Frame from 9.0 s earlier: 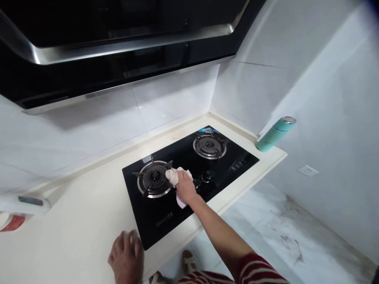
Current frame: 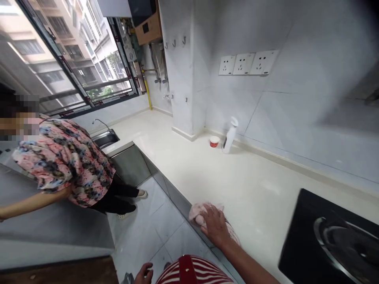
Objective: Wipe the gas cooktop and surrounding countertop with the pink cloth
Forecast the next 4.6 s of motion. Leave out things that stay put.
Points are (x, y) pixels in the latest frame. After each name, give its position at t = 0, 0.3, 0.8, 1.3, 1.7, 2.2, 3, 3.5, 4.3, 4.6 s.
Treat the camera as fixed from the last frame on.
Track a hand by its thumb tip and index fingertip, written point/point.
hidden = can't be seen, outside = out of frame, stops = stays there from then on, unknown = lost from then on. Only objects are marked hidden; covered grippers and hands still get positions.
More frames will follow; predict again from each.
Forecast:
pink cloth: (208, 219) (202, 219) (213, 213) (228, 209) (207, 196) (176, 173) (221, 176) (260, 200) (267, 190) (262, 213)
left hand: (158, 272)/(156, 269) (165, 259)/(162, 257) (197, 214)/(193, 203) (232, 226)/(233, 209) (207, 205)/(204, 195) (179, 177)/(175, 172) (227, 184)/(227, 173) (264, 216)/(264, 210) (276, 202)/(278, 195) (270, 235)/(278, 231)
right hand: (201, 225)/(200, 213) (200, 225)/(197, 213) (233, 211)/(231, 203) (260, 243)/(255, 232) (258, 248)/(255, 236) (257, 247)/(254, 235) (258, 242)/(254, 232) (262, 239)/(259, 231) (262, 236)/(261, 229) (281, 246)/(276, 237)

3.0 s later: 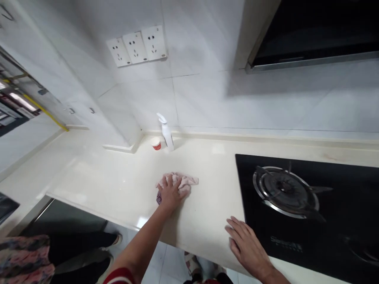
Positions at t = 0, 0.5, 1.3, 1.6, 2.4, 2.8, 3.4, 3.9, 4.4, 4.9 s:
pink cloth: (177, 185) (217, 191) (218, 176) (223, 204) (226, 184) (235, 248) (193, 242) (139, 224) (238, 256) (186, 227)
left hand: (186, 191)/(181, 178) (226, 208)/(223, 199) (228, 185)/(226, 176) (237, 224)/(239, 214) (239, 194)/(236, 186) (256, 283)/(254, 268) (191, 258)/(202, 248) (143, 233)/(151, 220) (258, 281)/(268, 271) (190, 241)/(194, 218)
right hand: (232, 238)/(225, 229) (234, 235)/(229, 227) (233, 233)/(229, 224) (248, 234)/(241, 226) (274, 238)/(277, 226) (274, 239)/(278, 227) (275, 242)/(280, 232) (274, 242)/(280, 231) (274, 241)/(279, 230) (273, 238)/(277, 228)

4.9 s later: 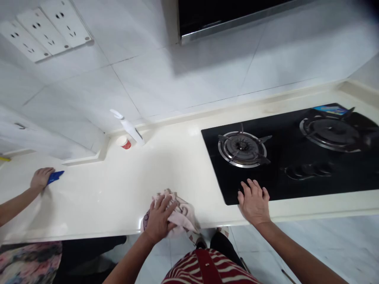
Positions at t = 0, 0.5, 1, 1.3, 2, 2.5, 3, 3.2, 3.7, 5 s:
pink cloth: (172, 213) (196, 170) (156, 219) (135, 223) (194, 220) (222, 217) (298, 211) (347, 219) (304, 190) (301, 192)
left hand: (178, 224)/(177, 202) (207, 176)/(203, 164) (159, 227)/(158, 212) (131, 234)/(134, 219) (197, 225)/(207, 214) (228, 220)/(235, 211) (310, 221)/(321, 209) (349, 213)/(339, 192) (242, 188)/(236, 181) (217, 194)/(212, 188)
right hand: (240, 192)/(242, 183) (240, 192)/(242, 184) (240, 193)/(242, 184) (240, 192)/(242, 183) (241, 190)/(240, 182) (322, 220)/(307, 220) (365, 227)/(343, 226) outside (298, 204)/(295, 186) (280, 187)/(274, 175)

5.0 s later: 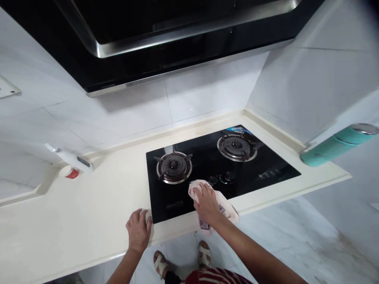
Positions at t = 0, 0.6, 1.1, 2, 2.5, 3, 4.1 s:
pink cloth: (210, 204) (187, 213) (274, 181) (248, 179) (293, 185) (221, 219) (171, 235)
right hand: (197, 202)/(194, 191) (178, 224)/(170, 211) (270, 172)/(277, 165) (237, 173)/(230, 166) (295, 179)/(306, 175) (222, 223)/(219, 210) (174, 230)/(165, 222)

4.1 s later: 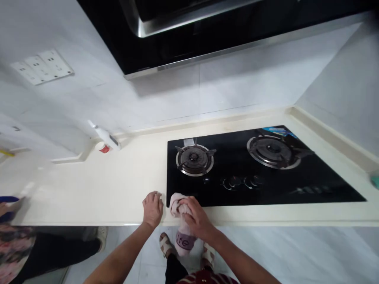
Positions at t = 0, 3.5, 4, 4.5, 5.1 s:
pink cloth: (183, 219) outside outside outside outside
right hand: (186, 216)/(179, 206) outside outside outside outside

